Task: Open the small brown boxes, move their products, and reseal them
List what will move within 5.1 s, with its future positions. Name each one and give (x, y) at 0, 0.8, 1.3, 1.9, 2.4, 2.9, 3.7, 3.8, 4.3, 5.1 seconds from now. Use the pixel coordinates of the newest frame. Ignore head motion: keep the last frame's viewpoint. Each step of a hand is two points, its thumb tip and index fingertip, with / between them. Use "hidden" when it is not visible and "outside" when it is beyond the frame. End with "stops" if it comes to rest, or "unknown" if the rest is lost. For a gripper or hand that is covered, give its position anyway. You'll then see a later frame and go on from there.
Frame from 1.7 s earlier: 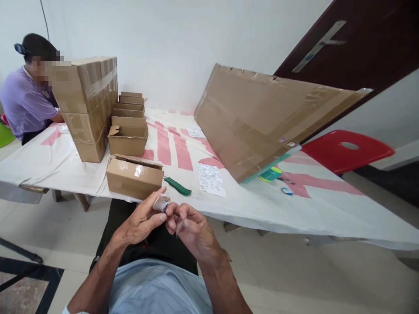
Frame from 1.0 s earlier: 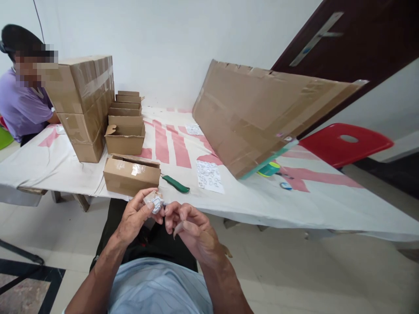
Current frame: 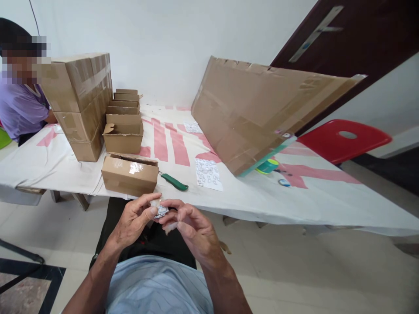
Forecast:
crumpled wad of clear tape: (159, 208) (156, 207) (157, 215) (155, 217) (155, 218) (156, 222) (157, 216) (156, 215) (154, 215) (107, 162)
left hand: (159, 207)/(163, 196) (162, 216)/(164, 201) (160, 219)/(165, 211) (165, 224)/(164, 214) (164, 225)/(159, 215) (164, 229)/(169, 210) (165, 223)/(164, 210) (164, 220)/(159, 208) (159, 223)/(156, 210) (113, 162)/(111, 158)
right hand: (178, 223)/(179, 225) (185, 217)/(184, 219) (175, 211)/(178, 214) (163, 217)/(168, 219) (160, 214)/(163, 218) (160, 215)/(160, 216) (165, 207)/(160, 215) (170, 204)/(159, 212) (160, 210)/(157, 221) (150, 171)/(147, 169)

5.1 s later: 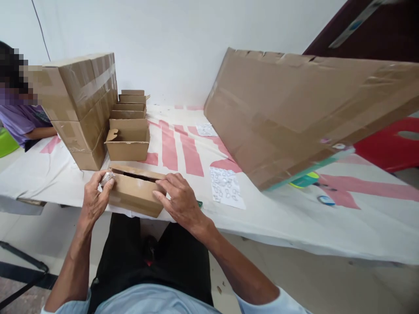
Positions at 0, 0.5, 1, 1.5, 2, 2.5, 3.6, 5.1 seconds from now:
crumpled wad of clear tape: (107, 179) (107, 178) (106, 188) (106, 194) (108, 201) (107, 202) (115, 186) (127, 186)
small brown cardboard box: (134, 191) (137, 186) (137, 183) (140, 186) (140, 192) (140, 196) (140, 188) (143, 188)
left hand: (113, 178)/(112, 173) (112, 176)/(110, 172) (109, 188)/(108, 181) (109, 195)/(108, 187) (111, 201)/(110, 194) (111, 203)/(111, 195) (120, 186)/(121, 179) (130, 187)/(133, 178)
right hand: (156, 189)/(153, 186) (153, 187)/(147, 183) (157, 185)/(150, 182) (162, 183)/(159, 193) (161, 189)/(159, 196) (149, 193)/(151, 192) (143, 177)/(144, 183) (144, 177)/(151, 179)

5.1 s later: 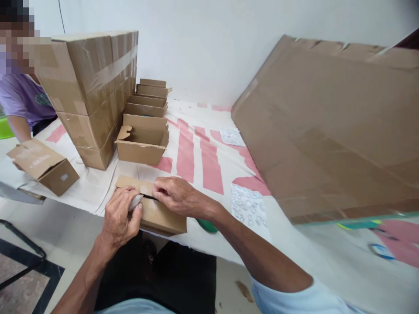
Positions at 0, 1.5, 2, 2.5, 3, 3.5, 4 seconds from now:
crumpled wad of clear tape: (136, 202) (111, 194) (115, 192) (121, 188) (117, 190) (116, 186) (120, 182)
small brown cardboard box: (154, 208) (144, 208) (143, 210) (143, 212) stops
left hand: (138, 203)/(144, 195) (118, 195)/(116, 187) (122, 192)/(120, 183) (126, 191)/(127, 185) (122, 192)/(122, 186) (122, 189)/(122, 183) (124, 183)/(124, 179)
right hand: (156, 192)/(165, 197) (159, 206)/(154, 208) (158, 201)/(154, 208) (155, 201)/(152, 208) (156, 199)/(155, 206) (157, 198)/(157, 202) (152, 201)/(152, 208)

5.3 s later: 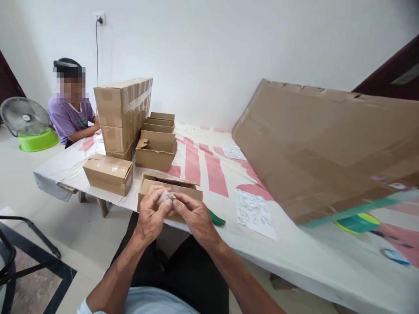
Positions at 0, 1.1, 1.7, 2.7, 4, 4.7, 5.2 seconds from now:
crumpled wad of clear tape: (164, 198) (168, 214) (169, 205) (176, 205) (281, 214) (311, 233) (307, 239)
small brown cardboard box: (172, 191) (172, 191) (172, 191) (172, 191) (172, 191) (164, 188) (167, 193)
left hand: (172, 199)/(174, 194) (177, 229)/(173, 209) (181, 214)/(171, 202) (181, 203)/(184, 201) (183, 200)/(181, 173) (157, 192)/(145, 170) (154, 198)/(147, 178)
right hand: (172, 200)/(164, 195) (177, 210)/(169, 216) (180, 205)/(170, 213) (184, 209)/(178, 199) (284, 214)/(276, 215) (321, 241)/(320, 240) (205, 213)/(207, 198)

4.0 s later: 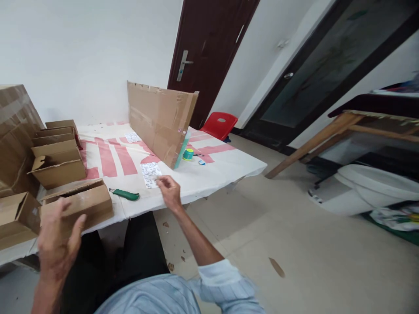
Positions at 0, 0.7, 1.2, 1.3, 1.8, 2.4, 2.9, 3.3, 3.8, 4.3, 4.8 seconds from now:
crumpled wad of clear tape: (158, 180) (178, 180) (177, 184) stops
small brown cardboard box: (80, 207) (79, 210) (84, 213) (84, 214) (79, 218) (84, 224) (87, 220) (92, 221) (97, 217) (101, 224) (105, 230)
small brown cardboard box: (58, 165) (58, 165) (58, 165) (58, 165) (58, 165) (58, 165) (58, 165) (58, 165) (58, 165) (63, 172) (65, 161)
pink pack of wipes with white lid: hidden hidden hidden hidden (78, 211) (80, 220) (83, 219) (86, 219) (91, 219) (92, 219) (97, 219)
left hand: (83, 217)/(64, 196) (71, 219)/(48, 205) (70, 228)/(52, 212) (69, 230)/(54, 216) (47, 230)/(60, 229) (62, 250)/(66, 236) (64, 250)/(59, 222) (71, 243)/(70, 218) (46, 209)/(53, 202) (72, 182)/(73, 189) (75, 173)/(75, 176)
right hand: (156, 180)/(156, 182) (181, 182)/(181, 181) (120, 210)/(118, 195) (111, 215)/(108, 196) (108, 208)/(105, 208) (101, 217)/(98, 225) (94, 209)/(96, 206) (100, 214)/(100, 208) (103, 216)/(97, 211) (104, 218)/(93, 210) (106, 223)/(94, 210)

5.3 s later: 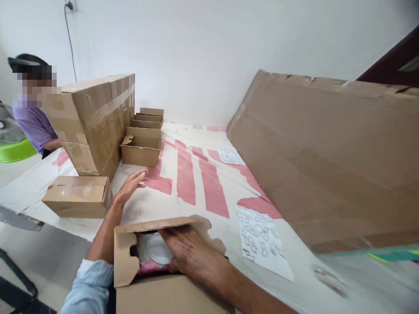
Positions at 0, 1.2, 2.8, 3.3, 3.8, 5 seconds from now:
small brown cardboard box: (167, 270) (151, 250) (155, 291) (155, 291) (155, 291) (160, 206)
pink pack of wipes with white lid: (158, 251) (155, 239) (145, 196) (167, 157) (157, 158) (142, 166)
left hand: (144, 173)/(147, 170) (128, 268)/(117, 209) (128, 188)/(132, 179) (135, 205)/(133, 131) unknown
right hand: (171, 264)/(153, 227) (162, 250)/(151, 224) unknown

